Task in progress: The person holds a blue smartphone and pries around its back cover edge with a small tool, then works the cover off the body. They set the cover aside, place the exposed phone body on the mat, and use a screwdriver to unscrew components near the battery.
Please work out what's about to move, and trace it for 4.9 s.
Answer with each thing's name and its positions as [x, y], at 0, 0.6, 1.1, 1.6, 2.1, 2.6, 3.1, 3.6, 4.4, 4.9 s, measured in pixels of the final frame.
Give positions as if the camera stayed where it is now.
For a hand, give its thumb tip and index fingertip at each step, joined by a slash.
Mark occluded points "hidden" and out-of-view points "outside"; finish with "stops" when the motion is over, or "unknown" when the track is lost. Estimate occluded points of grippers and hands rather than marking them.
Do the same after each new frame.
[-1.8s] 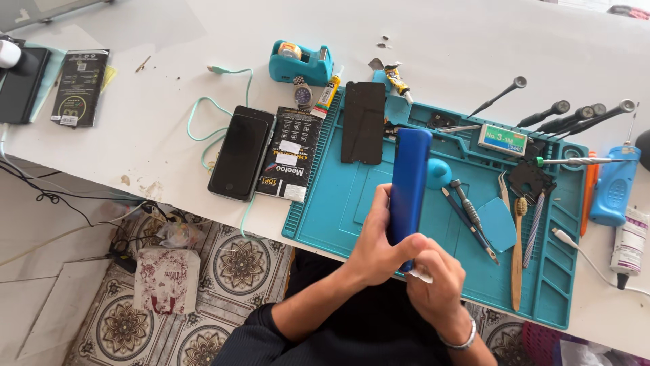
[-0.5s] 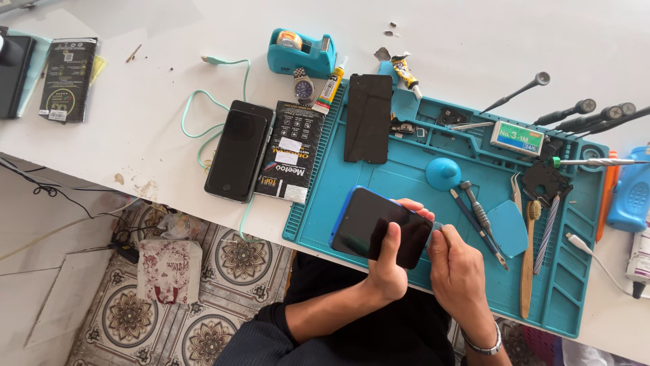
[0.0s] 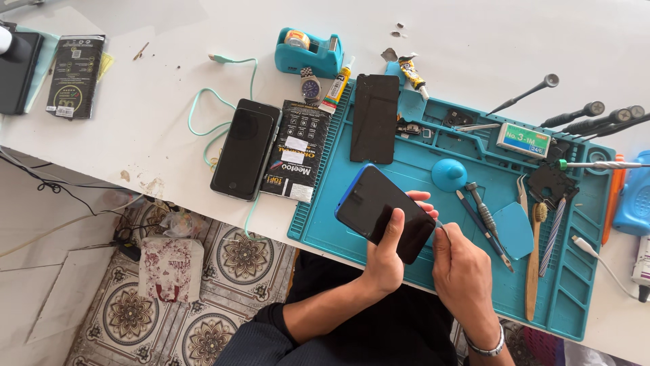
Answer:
smartphone body: [386, 215] [383, 209] [392, 212] [402, 204] [406, 211] [476, 309] [457, 293] [457, 237] [424, 219] [420, 220]
blue phone back cover: [350, 189] [358, 175] [366, 172] [377, 170] [391, 182] [476, 309] [457, 293] [457, 237] [428, 219] [423, 219]
small translucent pry pick: [439, 226] [432, 230] [442, 236] [454, 226] [452, 233] [470, 238] [492, 245] [517, 253] [454, 229] [452, 219]
left hand: [395, 209]/[422, 197] [398, 205]/[421, 198] [403, 207]/[429, 202] [419, 201]/[434, 197] [431, 216]/[443, 206] [465, 306]/[505, 282] [452, 265]/[452, 221] [424, 258]/[424, 201] [433, 252]/[418, 190] [406, 234]/[409, 188]
right hand: [436, 229]/[443, 245] [431, 234]/[438, 249] [446, 236]/[447, 254] [448, 225]/[450, 236] [450, 229]/[451, 232] [526, 267]/[479, 236] [485, 250]/[474, 222] [484, 238]/[519, 212] [452, 233]/[453, 230] [443, 225]/[436, 238]

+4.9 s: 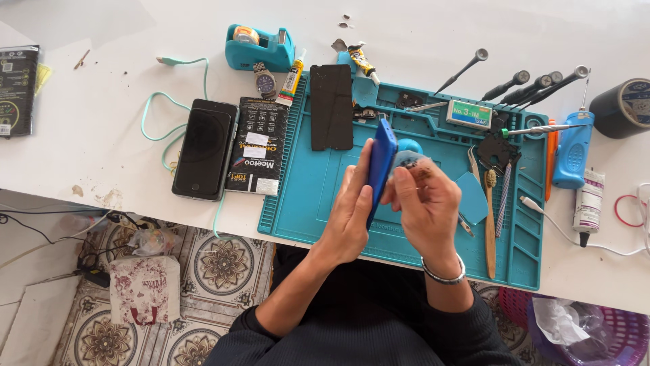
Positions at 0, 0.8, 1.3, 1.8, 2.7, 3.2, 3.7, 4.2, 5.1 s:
smartphone body: [379, 171] [361, 164] [342, 162] [355, 167] [350, 164] [352, 161] [364, 161] [367, 166] [365, 168]
blue phone back cover: [382, 169] [363, 162] [343, 160] [357, 167] [352, 164] [353, 161] [364, 159] [367, 166] [365, 168]
small translucent pry pick: [408, 163] [378, 163] [358, 182] [370, 185] [366, 195] [366, 202] [371, 212] [373, 212] [383, 219]
left hand: [367, 186]/[365, 141] [349, 169]/[352, 132] [332, 164]/[342, 135] [347, 169]/[345, 133] [344, 164]/[339, 130] [345, 162]/[340, 128] [357, 163]/[361, 141] [365, 160]/[365, 150] [367, 159]/[358, 150]
right hand: [400, 169]/[396, 185] [371, 170]/[366, 178] [352, 187]/[350, 188] [364, 189]/[367, 189] [360, 199]/[367, 202] [361, 207]/[367, 210] [366, 216]/[372, 219] [366, 222]/[370, 227] [379, 229]/[379, 233]

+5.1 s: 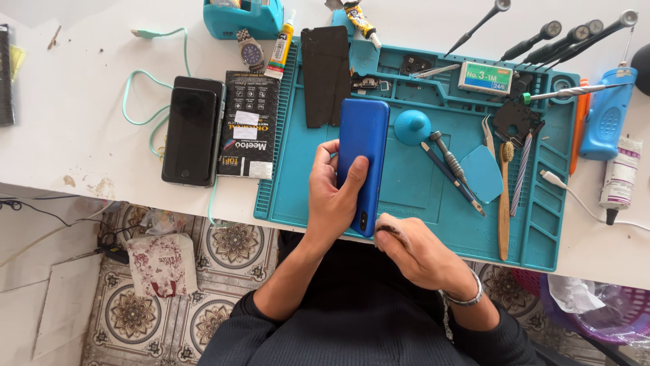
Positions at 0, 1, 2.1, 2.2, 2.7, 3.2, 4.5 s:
smartphone body: [362, 167] [383, 155] [397, 168] [408, 173] [419, 181] [427, 175] [418, 178]
blue phone back cover: [362, 167] [387, 154] [401, 169] [413, 172] [403, 166] [352, 162] [375, 135]
small translucent pry pick: [384, 224] [410, 238] [455, 217] stops
left hand: [363, 158]/[354, 144] [381, 151]/[382, 142] [416, 185]/[401, 144] [421, 191]/[410, 149] [406, 182]/[403, 148] [347, 152]/[375, 151] [371, 110]/[388, 94]
right hand: [379, 235]/[379, 239] [384, 221]/[385, 213] [430, 184]/[455, 126] [427, 176]/[455, 116] [444, 166]/[463, 125] [463, 157]/[481, 124] [461, 167]/[474, 145]

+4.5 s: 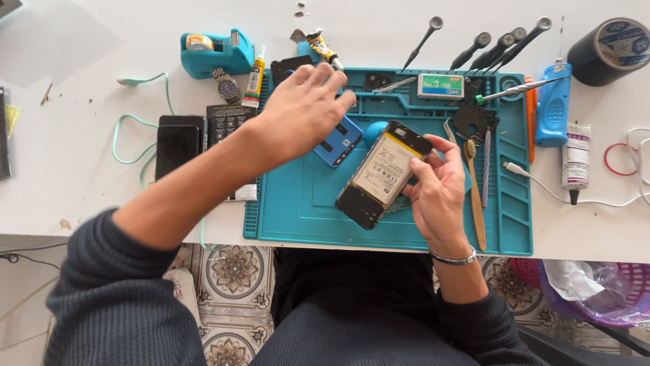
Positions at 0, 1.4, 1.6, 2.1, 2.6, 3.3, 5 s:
smartphone body: [384, 175] [343, 202] [355, 196] [364, 194] stops
blue phone back cover: [333, 138] [297, 123] [297, 123] [297, 123] [290, 130] [278, 116] [281, 122]
dark precision screwdriver: hidden [415, 148] [417, 141] [416, 147] [416, 147] [421, 138] [406, 164]
left hand: [326, 115]/[339, 99] [307, 230]/[319, 175] [321, 222]/[328, 163] [340, 204]/[340, 161] [333, 181]/[313, 165] [298, 180]/[299, 162] outside/[394, 314]
right hand: [417, 158]/[426, 137] [414, 169]/[429, 175] [407, 171]/[419, 168] [423, 226]/[419, 177] [406, 315]/[414, 295] [427, 147]/[430, 138] [399, 170]/[424, 157]

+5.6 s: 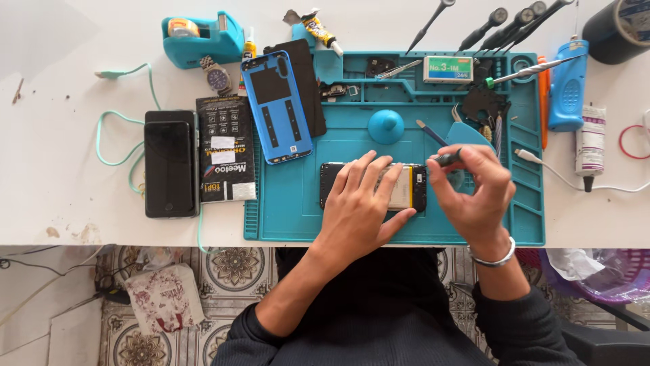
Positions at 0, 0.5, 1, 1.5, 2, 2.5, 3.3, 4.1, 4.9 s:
blue phone back cover: [276, 108] [276, 108] [276, 108] [276, 108] [276, 108] [283, 102] [296, 102] [291, 101] [291, 101]
dark precision screwdriver: [448, 159] [442, 164] [454, 172] [460, 170] [474, 173] [474, 176] [462, 172] [461, 166] [482, 169]
left hand: [413, 211]/[397, 164] [414, 214]/[399, 167] [423, 221]/[410, 171] [427, 221]/[412, 173] [427, 222]/[413, 173] [370, 166]/[333, 125] [335, 154]/[312, 116] [459, 212]/[437, 196] [429, 199]/[417, 177]
right hand: [431, 164]/[469, 150] [427, 171]/[459, 155] [439, 179]/[465, 161] [452, 179]/[472, 163] [456, 177]/[492, 157] [454, 184]/[489, 160] [449, 179]/[476, 157] [464, 164]/[479, 163] [516, 165]/[522, 158]

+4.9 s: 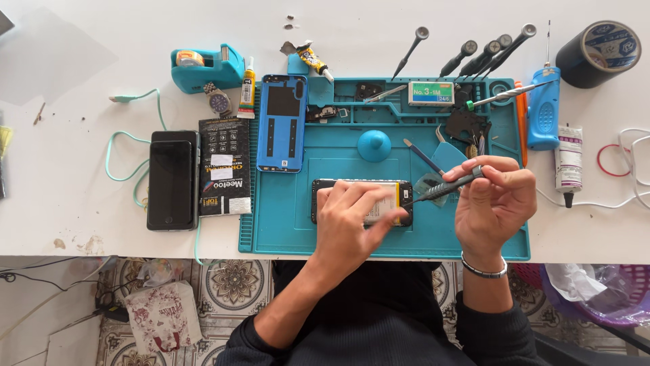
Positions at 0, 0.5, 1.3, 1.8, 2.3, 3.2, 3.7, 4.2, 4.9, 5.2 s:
dark precision screwdriver: [448, 187] [450, 173] [422, 173] [419, 175] [416, 180] [408, 198] [405, 190] [411, 177] [428, 184] [427, 195]
left hand: [403, 216]/[391, 194] [338, 200]/[336, 194] [291, 195]/[285, 183] [290, 193]/[286, 188] [289, 191]/[284, 189] [280, 201]/[283, 197] [360, 224]/[355, 203] [420, 214]/[398, 158] [415, 220]/[393, 181] [422, 231]/[401, 202]
right hand: [481, 184]/[488, 176] [474, 170]/[487, 170] [412, 183]/[436, 163] [404, 181]/[432, 166] [403, 187]/[427, 173] [398, 204]/[420, 192] [400, 198]/[422, 184] [408, 188]/[432, 177] [428, 187]/[441, 185] [426, 197]/[438, 196]

